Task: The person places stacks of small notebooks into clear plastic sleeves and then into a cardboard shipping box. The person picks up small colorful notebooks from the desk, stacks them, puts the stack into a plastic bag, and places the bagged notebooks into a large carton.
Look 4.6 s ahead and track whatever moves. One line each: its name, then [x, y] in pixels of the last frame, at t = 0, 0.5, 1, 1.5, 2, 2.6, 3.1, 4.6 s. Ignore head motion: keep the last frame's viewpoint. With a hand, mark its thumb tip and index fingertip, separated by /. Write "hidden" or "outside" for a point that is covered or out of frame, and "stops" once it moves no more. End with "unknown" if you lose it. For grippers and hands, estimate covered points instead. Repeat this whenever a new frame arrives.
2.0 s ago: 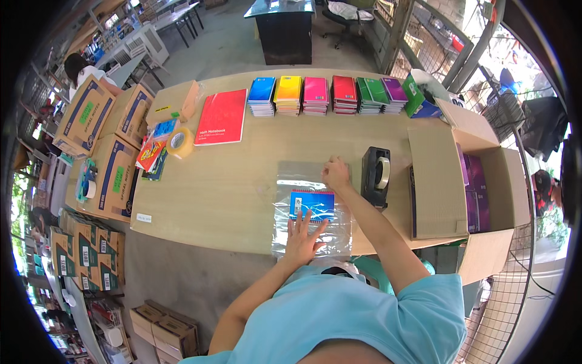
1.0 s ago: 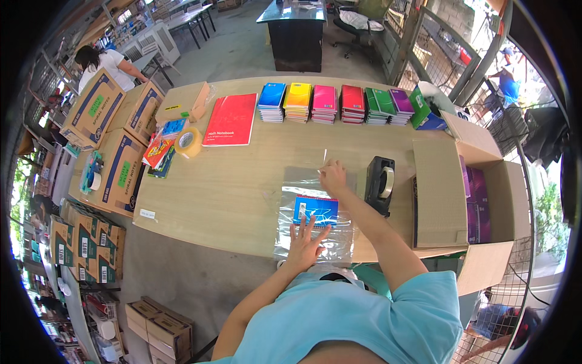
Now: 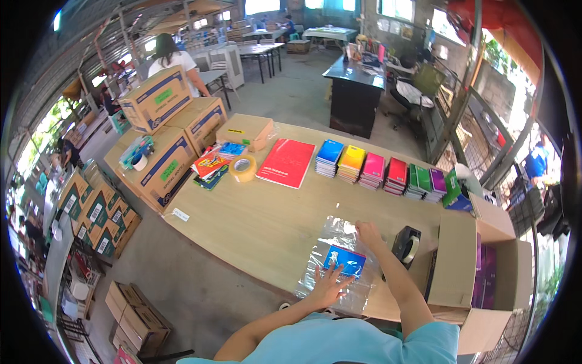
left hand: [344, 294]/[354, 277] [346, 295]/[354, 277] [346, 295]/[356, 277] [345, 290]/[355, 270] [343, 291]/[353, 274] [343, 284]/[344, 268] [345, 280]/[342, 261] [329, 274]/[333, 266]
right hand: [357, 231]/[358, 231] [362, 231]/[361, 230] [357, 235]/[356, 234] [352, 244]/[347, 240] [344, 257]/[340, 251] [344, 265]/[342, 261] [344, 267]/[340, 263] [378, 275]/[383, 270]

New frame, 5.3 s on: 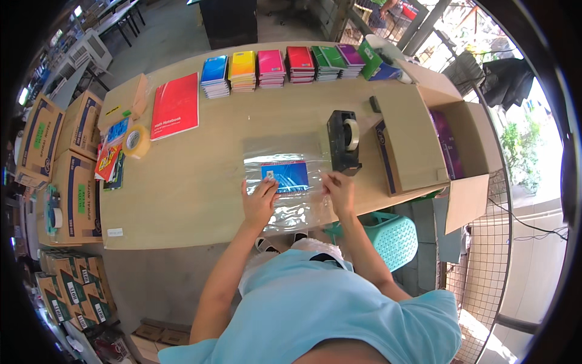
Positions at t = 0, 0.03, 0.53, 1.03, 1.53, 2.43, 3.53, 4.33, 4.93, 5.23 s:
left hand: [277, 195]/[276, 185] [277, 195]/[276, 185] [281, 198]/[275, 177] [288, 197]/[278, 186] [304, 205]/[275, 179] [284, 205]/[281, 183] [269, 203]/[299, 188] [299, 199]/[292, 184] [294, 182]/[283, 163] [295, 185]/[284, 165]
right hand: [325, 177]/[324, 174] [317, 176]/[317, 170] [292, 187]/[312, 152] [289, 182]/[282, 153] [292, 199]/[299, 162] [312, 154]/[316, 143] [301, 178]/[289, 177] [293, 180]/[292, 138] [299, 182]/[305, 148] [301, 183]/[295, 173]

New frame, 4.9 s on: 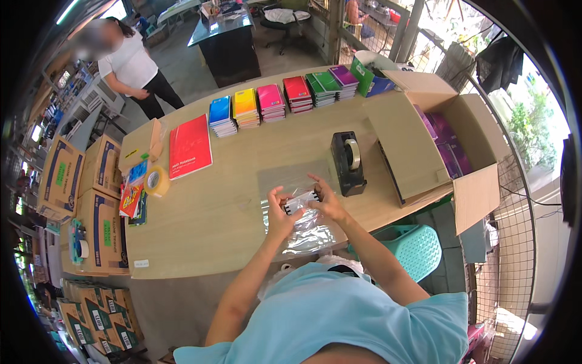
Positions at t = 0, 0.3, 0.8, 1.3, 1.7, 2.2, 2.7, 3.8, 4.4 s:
stack of small notebooks with blue cover: [301, 201] [299, 203] [305, 205] [302, 207] [306, 207] [311, 210] [299, 209] stops
clear plastic sleeve: [301, 202] [300, 205] [308, 207] [303, 209] [306, 209] [315, 206] [299, 209] stops
left hand: [301, 207]/[288, 191] [302, 210]/[290, 193] [304, 210]/[302, 206] [302, 211]/[299, 210] [305, 214]/[297, 197] [303, 218]/[284, 179] [281, 221]/[281, 190] [305, 227]/[291, 215] [288, 248]/[301, 217]
right hand: [306, 206]/[309, 174] [307, 207]/[301, 199] [361, 175]/[362, 178] [337, 198]/[334, 203] [311, 213]/[317, 222] [319, 222]/[309, 210] [320, 218]/[309, 193] [309, 192]/[311, 185] [311, 201]/[307, 202]

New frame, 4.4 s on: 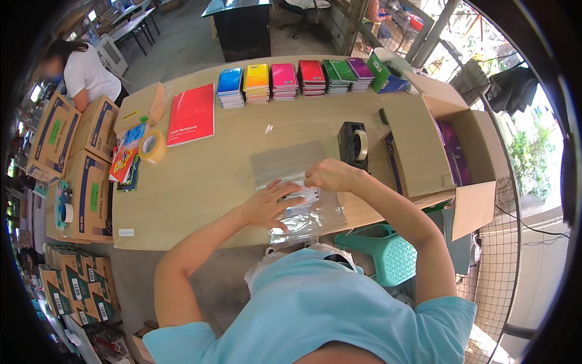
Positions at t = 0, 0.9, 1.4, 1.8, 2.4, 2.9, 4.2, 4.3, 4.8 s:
left hand: [285, 231]/[304, 200] [306, 218]/[305, 197] [304, 202]/[297, 199] [300, 194]/[279, 173] [298, 194]/[296, 185] [298, 192]/[288, 176] [300, 194]/[298, 192] [301, 194]/[299, 193] [301, 197]/[299, 199]
right hand: [316, 186]/[312, 185] [298, 197]/[294, 167] [309, 197]/[317, 158] [303, 186]/[312, 161] [308, 186]/[306, 179] [296, 184]/[291, 169] [365, 167]/[366, 171] [365, 165]/[364, 171] [357, 192]/[355, 193]

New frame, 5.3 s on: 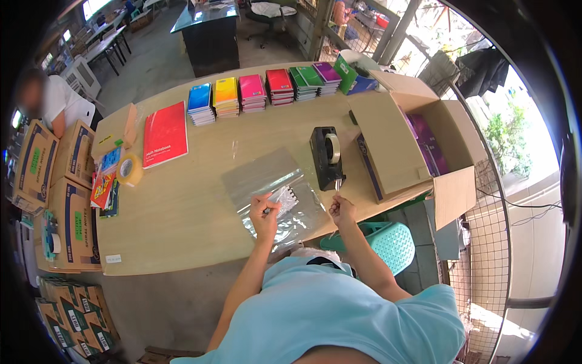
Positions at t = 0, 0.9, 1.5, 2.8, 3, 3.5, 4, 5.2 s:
small blue notebook: [199, 96] [199, 96] [199, 96] [199, 96] [199, 96] [199, 96] [199, 96] [207, 140]
left hand: [278, 205]/[276, 207] [282, 206]/[276, 200] [287, 217]/[270, 181] [280, 238]/[262, 204] [270, 229]/[255, 204] [197, 105]/[207, 95] [187, 97]/[186, 83] [196, 133]/[194, 133]
right hand: [332, 194]/[330, 196] [290, 207]/[298, 217] [291, 211]/[299, 214] [427, 126]/[432, 94] [398, 99]/[381, 58] [258, 170]/[248, 163] [248, 148]/[248, 140] [213, 110]/[216, 99]

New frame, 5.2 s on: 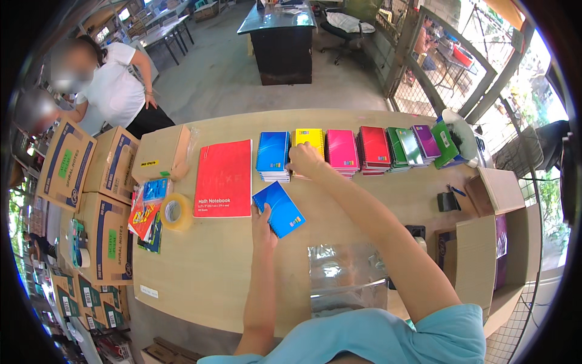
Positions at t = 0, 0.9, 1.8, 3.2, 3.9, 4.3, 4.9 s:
small yellow spiral notebook: [310, 142] [324, 220] [330, 215] [356, 237] [336, 220] [366, 247] [357, 228]
small green notebook: [408, 146] [408, 146] [408, 133] [333, 260] [323, 245] [340, 268] hidden
small red spiral notebook: [374, 146] [374, 146] [374, 146] [331, 225] [313, 214] [354, 249] hidden
small pink spiral notebook: [342, 148] [342, 148] [342, 148] [342, 148] [350, 166] [344, 240] [336, 229]
left hand: [267, 201]/[263, 196] [315, 218]/[321, 211] [322, 208]/[323, 200] [330, 225]/[335, 220] [313, 215]/[310, 204] [332, 234]/[339, 225] [335, 228]/[336, 219]
right hand: [290, 168]/[296, 152] [387, 149]/[393, 148] [408, 138]/[417, 123] [360, 187]/[353, 181] [359, 170]/[360, 157] [343, 228]/[335, 213] [421, 147]/[424, 141]

